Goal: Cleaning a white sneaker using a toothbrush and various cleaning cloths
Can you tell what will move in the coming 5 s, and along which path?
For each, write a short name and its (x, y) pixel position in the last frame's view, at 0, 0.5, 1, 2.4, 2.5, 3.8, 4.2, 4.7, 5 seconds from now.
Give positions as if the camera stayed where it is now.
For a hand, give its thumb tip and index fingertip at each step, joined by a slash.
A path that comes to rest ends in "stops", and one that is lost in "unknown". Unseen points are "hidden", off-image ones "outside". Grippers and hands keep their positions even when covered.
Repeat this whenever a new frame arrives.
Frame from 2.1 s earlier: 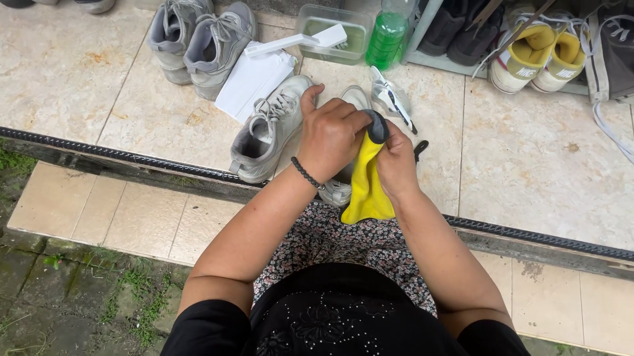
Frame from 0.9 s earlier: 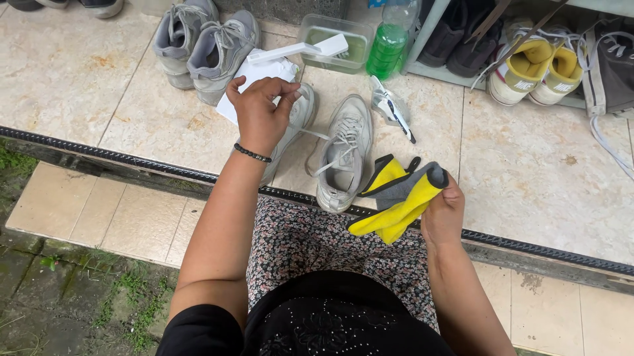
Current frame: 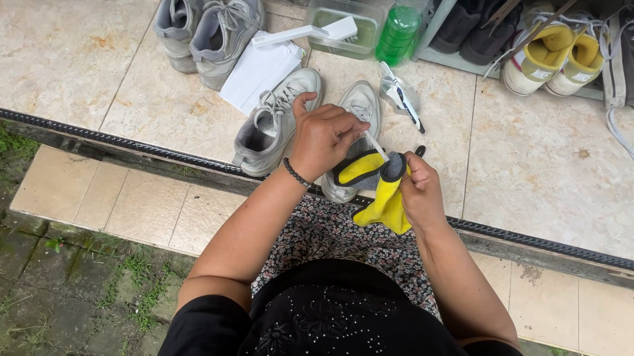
yellow and grey cloth: (381, 190) (405, 166) (382, 174) (379, 186) (393, 182) (385, 173) stops
left hand: (365, 128)/(357, 132) (334, 135)/(334, 115) (327, 133)/(327, 129) (334, 122)/(338, 118) (333, 126)/(336, 122) (329, 117)/(337, 117) stops
right hand: (399, 163)/(391, 175) (416, 137)/(424, 118) (364, 150)/(373, 143) (386, 165)/(391, 159) (419, 151)/(418, 148) (371, 132)/(380, 119) (368, 131)/(373, 118) (369, 130)/(374, 117) (369, 131)/(375, 111)

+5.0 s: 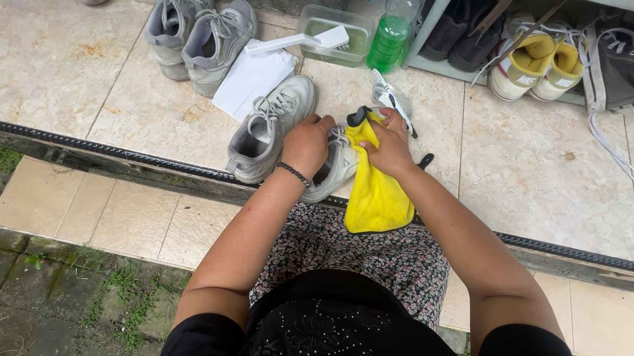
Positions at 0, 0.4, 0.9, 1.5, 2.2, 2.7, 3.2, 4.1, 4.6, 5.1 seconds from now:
white sneaker: (339, 158) (339, 156) (341, 154) (345, 151) (341, 153) (365, 154) (364, 133) (384, 133) (361, 109) (338, 101)
yellow and grey cloth: (375, 180) (375, 182) (377, 183) (372, 186) (358, 195) (388, 183) (401, 170) (421, 162) (420, 151) (385, 180)
left hand: (325, 131)/(332, 130) (323, 130)/(330, 128) (324, 130)/(331, 128) (319, 130)/(324, 128) (319, 128)/(320, 123) (344, 154)/(354, 144) (327, 166)/(341, 155) (332, 175)/(343, 162) (307, 137)/(315, 127) (292, 122)/(297, 115)
right hand: (362, 141)/(367, 121) (363, 143)/(372, 134) (365, 146)/(368, 133) (389, 143)/(386, 134) (356, 151)/(358, 138) (410, 123)/(411, 124) (427, 113)/(432, 103) (431, 140)/(439, 128) (436, 128)/(437, 114) (368, 177)/(365, 167)

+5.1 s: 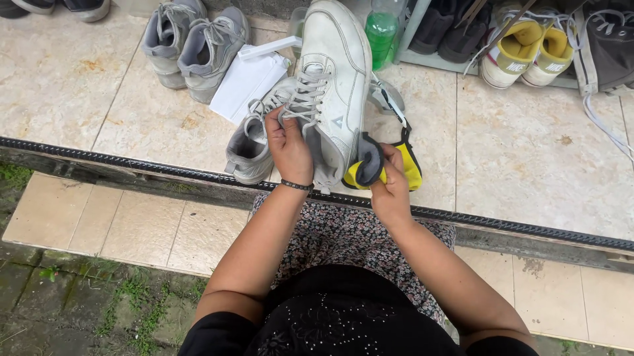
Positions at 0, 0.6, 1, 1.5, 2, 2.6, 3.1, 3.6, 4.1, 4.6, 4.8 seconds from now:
white sneaker: (332, 94) (324, 85) (326, 85) (291, 85) (329, 96) (375, 128) (374, 121) (366, 135) (359, 128) (354, 122) (365, 119)
yellow and grey cloth: (378, 164) (375, 163) (380, 156) (439, 99) (372, 156) stops
left hand: (288, 116)/(294, 109) (279, 111)/(282, 105) (277, 104)/(278, 98) (251, 109)/(251, 92) (284, 114)/(285, 109) (325, 127)/(333, 123) (345, 145)/(332, 132) (331, 133)/(325, 126) (345, 140)/(348, 145) (362, 147)/(339, 139) (370, 161)/(327, 114)
right hand: (364, 167)/(361, 157) (367, 163)/(366, 154) (387, 148)/(387, 133) (470, 97)/(484, 74) (378, 163)/(380, 124) (421, 109)/(407, 95) (415, 111)/(404, 92) (378, 169)/(405, 95) (352, 168)/(406, 128) (362, 179)/(404, 140) (390, 170)/(424, 118)

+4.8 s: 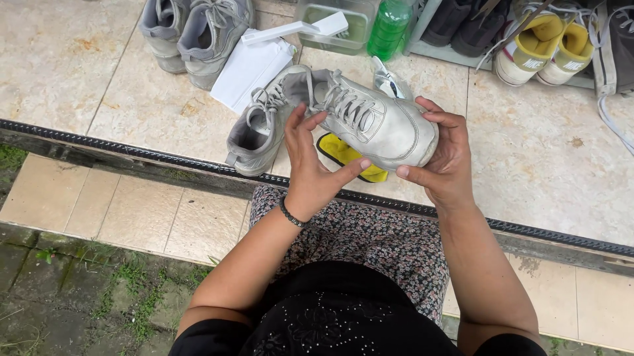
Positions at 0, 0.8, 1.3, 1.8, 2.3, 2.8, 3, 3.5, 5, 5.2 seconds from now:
white sneaker: (367, 117) (346, 121) (347, 118) (347, 107) stops
black and white toothbrush: (389, 81) (392, 89) (388, 79) (405, 93) (404, 93) (404, 93) (407, 92) (403, 97) (407, 91) (406, 92)
left hand: (371, 160)/(326, 110) (364, 157)/(324, 99) (365, 154)/(324, 97) (365, 143)/(323, 87) stops
right hand: (391, 170)/(429, 117) (403, 104)/(406, 90) (397, 93)/(402, 88) (418, 115)/(416, 101) (419, 116)/(415, 102) (415, 115)/(412, 100) (417, 114)/(416, 99) (413, 116)/(410, 103) (421, 113)/(419, 99) (419, 113)/(417, 101)

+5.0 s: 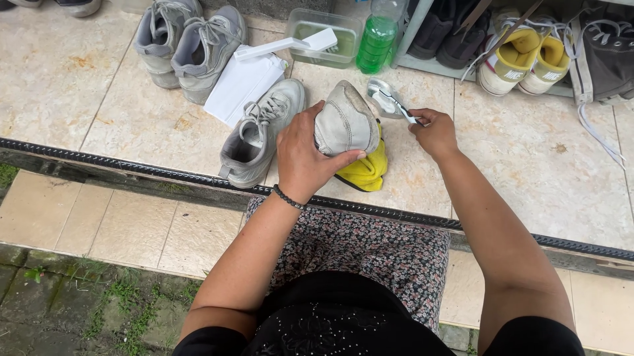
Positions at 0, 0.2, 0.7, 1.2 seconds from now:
black and white toothbrush: (400, 107) (400, 107) (405, 112) (414, 118)

